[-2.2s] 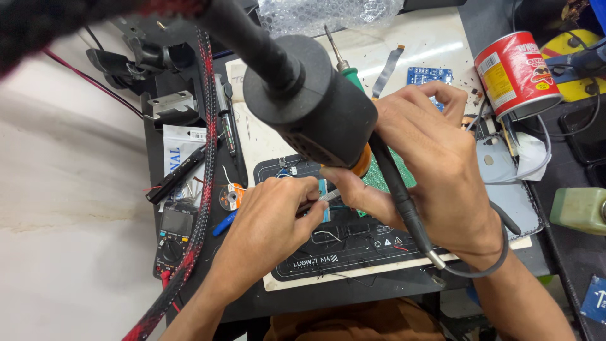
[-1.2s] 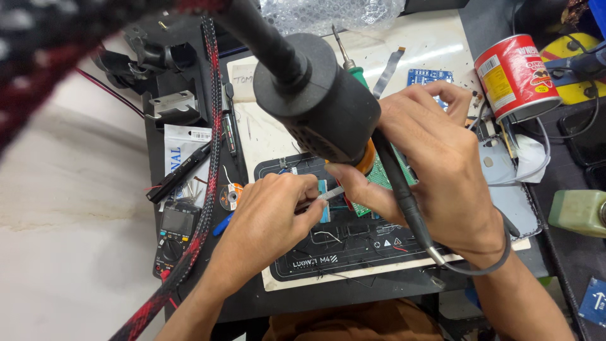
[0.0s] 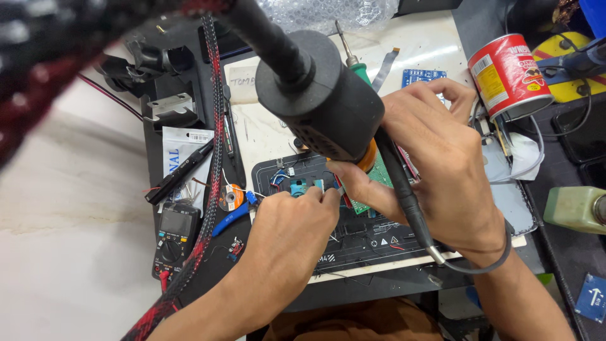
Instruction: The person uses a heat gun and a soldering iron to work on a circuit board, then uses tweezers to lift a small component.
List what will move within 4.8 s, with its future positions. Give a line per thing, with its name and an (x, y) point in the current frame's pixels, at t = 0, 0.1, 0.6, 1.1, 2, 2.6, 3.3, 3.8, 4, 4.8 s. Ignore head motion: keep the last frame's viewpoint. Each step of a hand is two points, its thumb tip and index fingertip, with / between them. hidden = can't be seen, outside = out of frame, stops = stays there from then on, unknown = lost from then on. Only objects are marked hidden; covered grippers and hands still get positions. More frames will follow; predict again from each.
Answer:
black and orange heat gun: (329, 104) (328, 104) (334, 105) (334, 106) (327, 102) (326, 102) (343, 85) (373, 71) (392, 61) (399, 64)
metal tweezers: (339, 192) (339, 192) (316, 203) (308, 198) (312, 198) (312, 200) (309, 196) stops
green circuit board: (379, 176) (379, 176) (379, 176) (379, 176) (379, 176) (379, 176) (365, 179) (369, 188) (368, 189) (359, 183)
left hand: (315, 228)/(322, 211) (317, 227)/(324, 209) (317, 212)/(302, 212) (307, 207)/(294, 206) (317, 204)/(303, 204) (317, 208)/(301, 208) (318, 202)/(306, 193) (312, 199)/(307, 190) (304, 204)/(300, 189) (305, 203)/(302, 191)
right hand: (333, 170)/(357, 128) (333, 169)/(357, 130) (333, 169)/(357, 132) (333, 167)/(355, 136) (329, 171)/(350, 129) (330, 173)/(350, 128) (339, 158)/(359, 115) (352, 122)/(374, 81) (376, 85)/(388, 61) (386, 51)/(395, 22)

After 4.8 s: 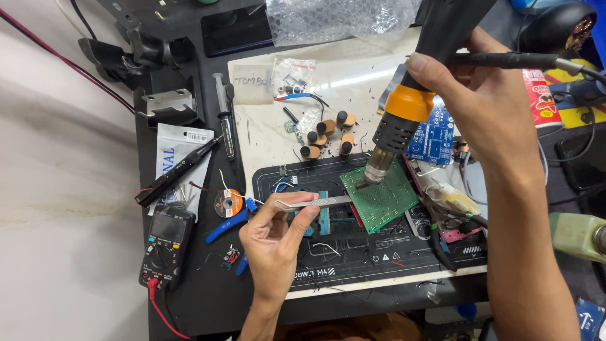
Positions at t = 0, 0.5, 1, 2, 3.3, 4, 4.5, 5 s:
black and orange heat gun: (421, 76) (421, 80) (420, 82) (429, 80) (494, 56) (474, 60) (474, 62) (452, 72)
metal tweezers: (314, 203) (315, 202) (315, 202) (307, 201) (304, 158) (302, 161) (305, 161) (308, 181)
green circuit board: (381, 193) (380, 193) (380, 193) (379, 190) (381, 160) (382, 164) (384, 165) (377, 178)
left hand: (315, 210)/(312, 197) (312, 209)/(308, 198) (311, 210)/(309, 199) (308, 208)/(303, 193) (299, 161)/(299, 155) (298, 164)/(297, 159) (306, 166)/(305, 160) (309, 188)/(307, 178)
right hand: (411, 63)/(419, 34) (410, 67)/(424, 45) (410, 69)/(424, 44) (419, 66)/(432, 44) (500, 19)/(504, 14) (486, 31)/(488, 23) (489, 34)/(493, 24) (448, 43)/(466, 31)

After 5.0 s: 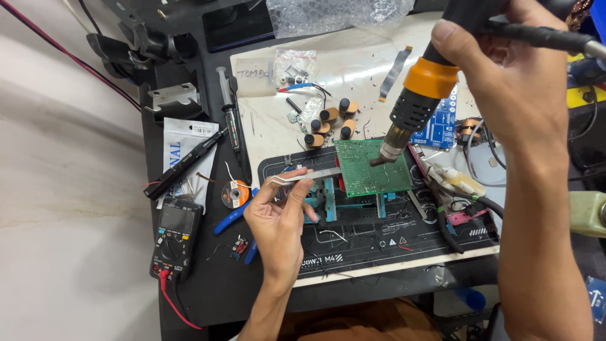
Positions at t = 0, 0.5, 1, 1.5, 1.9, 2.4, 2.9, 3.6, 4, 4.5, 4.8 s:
black and orange heat gun: (443, 59) (419, 63) (414, 63) (414, 65) (419, 65) (419, 65) (418, 67) (418, 66) (417, 67) (411, 67) (429, 68)
metal tweezers: (307, 176) (313, 184) (318, 189) (327, 194) (330, 194) stops
green circuit board: (373, 167) (378, 171) (381, 174) (384, 174) (386, 174) stops
left hand: (307, 182)/(305, 173) (313, 189)/(312, 180) (319, 196)/(316, 186) (333, 199)/(328, 188) (337, 199)/(333, 186) stops
right hand: (438, 30)/(455, 18) (416, 35)/(436, 16) (413, 41)/(430, 28) (415, 46)/(430, 29) (414, 44)/(435, 28) (415, 45)/(435, 29) (411, 47)/(434, 28) (411, 47)/(434, 29) (412, 45)/(436, 29) (407, 46)/(428, 28) (428, 48)/(449, 21)

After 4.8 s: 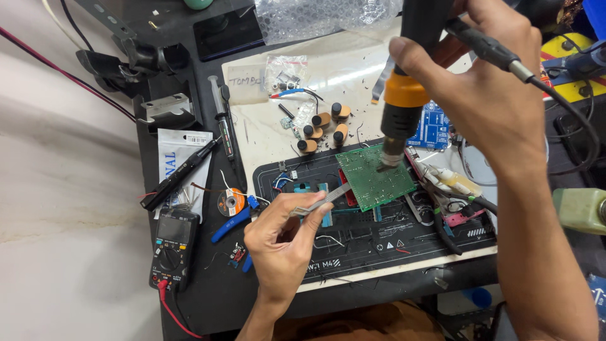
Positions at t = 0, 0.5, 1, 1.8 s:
black and orange heat gun: (410, 70) (412, 65) (329, 22) (52, 11)
green circuit board: (377, 176) (376, 175) (371, 173) (352, 172)
left hand: (327, 207)/(322, 194) (325, 206)/(318, 193) (324, 203)/(318, 195) (330, 194)/(324, 186)
right hand: (407, 50)/(426, 23) (406, 42)/(422, 20) outside (70, 46)/outside

